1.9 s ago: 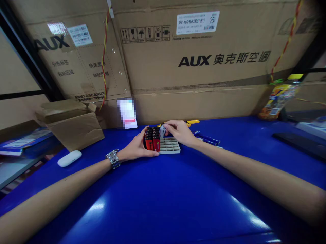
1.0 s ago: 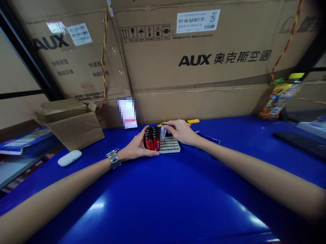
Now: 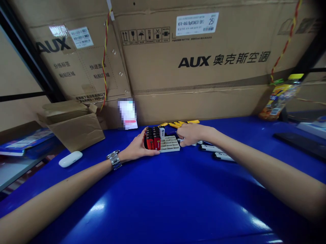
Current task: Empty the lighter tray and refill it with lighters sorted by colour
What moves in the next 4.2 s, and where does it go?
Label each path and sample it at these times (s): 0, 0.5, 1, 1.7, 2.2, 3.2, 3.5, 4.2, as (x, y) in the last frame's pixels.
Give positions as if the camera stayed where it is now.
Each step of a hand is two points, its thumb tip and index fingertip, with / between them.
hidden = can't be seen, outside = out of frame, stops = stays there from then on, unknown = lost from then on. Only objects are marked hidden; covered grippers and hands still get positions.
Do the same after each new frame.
white lighter: (185, 142) (174, 121) (174, 129) (173, 129) (171, 125) (163, 136) stops
white lighter: (197, 140) (197, 140) (197, 140) (197, 140) (197, 140) (197, 140) (197, 140) (178, 128)
right hand: (181, 143)/(185, 140) (168, 114)/(171, 119) (165, 128)/(173, 134) (164, 130)/(172, 135) (167, 121)/(166, 124) (163, 132)/(170, 137) (185, 138)/(185, 135) (172, 128)/(175, 129)

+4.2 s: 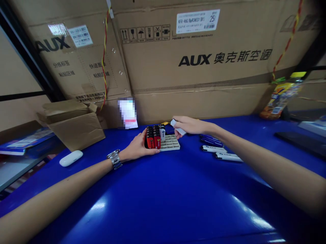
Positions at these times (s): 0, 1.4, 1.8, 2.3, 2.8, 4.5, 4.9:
white lighter: (178, 127) (175, 128) (175, 124) (169, 129) (164, 136) stops
white lighter: (214, 149) (214, 149) (214, 149) (214, 149) (214, 149) (174, 125) (177, 130)
right hand: (173, 127)/(175, 128) (166, 128)/(174, 134) (175, 113)/(168, 126) (164, 126)/(165, 129) (163, 134)/(171, 137) (170, 122)/(173, 126) (172, 121)/(177, 132)

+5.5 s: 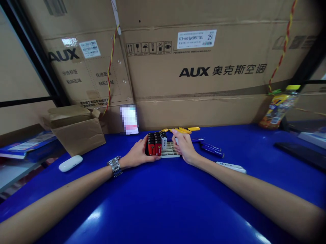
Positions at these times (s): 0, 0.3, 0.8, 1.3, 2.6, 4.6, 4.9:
white lighter: (177, 140) (179, 138) (179, 138) (176, 137) (164, 145) stops
white lighter: (232, 167) (232, 167) (232, 167) (232, 167) (229, 169) (191, 141) (187, 143)
right hand: (171, 130)/(176, 141) (170, 135)/(176, 141) (170, 136)/(176, 142) (178, 128)/(169, 135) (221, 165)/(218, 159) (180, 141)/(187, 146) (185, 131)/(183, 146)

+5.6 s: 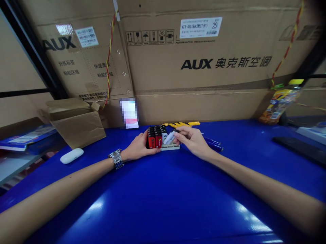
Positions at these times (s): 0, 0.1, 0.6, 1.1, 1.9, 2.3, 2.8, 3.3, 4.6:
grey slotted lighter tray: (165, 144) (165, 144) (164, 144) (159, 139) (159, 136) stops
white lighter: (170, 138) (166, 141) (165, 142) (159, 137) (158, 134) stops
blue lighter: hidden hidden hidden hidden (178, 137) (160, 140) (153, 140) (151, 145) (157, 146)
left hand: (159, 151)/(158, 132) (159, 151)/(158, 132) (159, 151)/(158, 131) (156, 144)/(150, 126) (158, 141)/(155, 133) (164, 143)/(162, 141) (154, 127)/(158, 142) (152, 136)/(151, 152) (160, 137)/(159, 141)
right hand: (174, 135)/(173, 135) (171, 138)/(168, 136) (176, 132)/(173, 136) (179, 137)/(176, 133) (171, 139)/(173, 135) (168, 143)/(164, 140) (170, 146)/(166, 147) (170, 149)/(165, 148) (167, 146)/(159, 135)

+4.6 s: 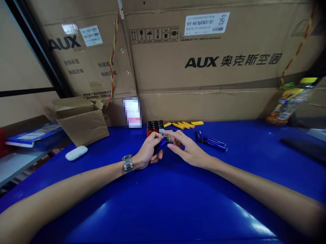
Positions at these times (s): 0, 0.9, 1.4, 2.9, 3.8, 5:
blue lighter: (160, 145) (169, 122) (164, 125) stops
blue lighter: (177, 131) (177, 131) (177, 131) (155, 139) (153, 142) (172, 125)
left hand: (163, 136)/(162, 140) (170, 139)/(163, 148) (168, 139)/(164, 150) (160, 130)/(162, 139) (152, 133)/(152, 147) (162, 139)/(163, 144)
right hand: (170, 145)/(162, 134) (166, 123)/(170, 126) (164, 124)/(169, 128) (170, 137)/(171, 146) (170, 141)/(170, 149) (173, 126)/(174, 124)

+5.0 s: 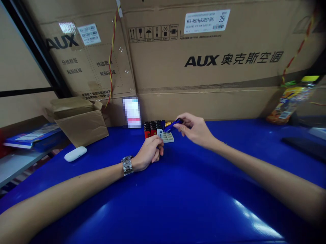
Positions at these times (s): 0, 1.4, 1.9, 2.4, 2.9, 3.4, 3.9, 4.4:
blue lighter: (173, 125) (164, 127) stops
blue lighter: hidden (199, 136) (175, 142) (167, 141) (160, 149) (159, 145) (160, 144) (163, 143)
left hand: (163, 139)/(163, 145) (169, 145)/(163, 149) (166, 138)/(165, 141) (173, 145)/(172, 144) (166, 137)/(164, 152) (170, 144)/(163, 151) (169, 144)/(163, 150) (174, 145)/(169, 149)
right hand: (174, 126)/(175, 124) (194, 137)/(193, 131) (176, 147)/(166, 132) (172, 138)/(172, 126) (173, 144)/(170, 144) (172, 145)/(170, 145) (171, 145)/(170, 145) (173, 139)/(172, 141)

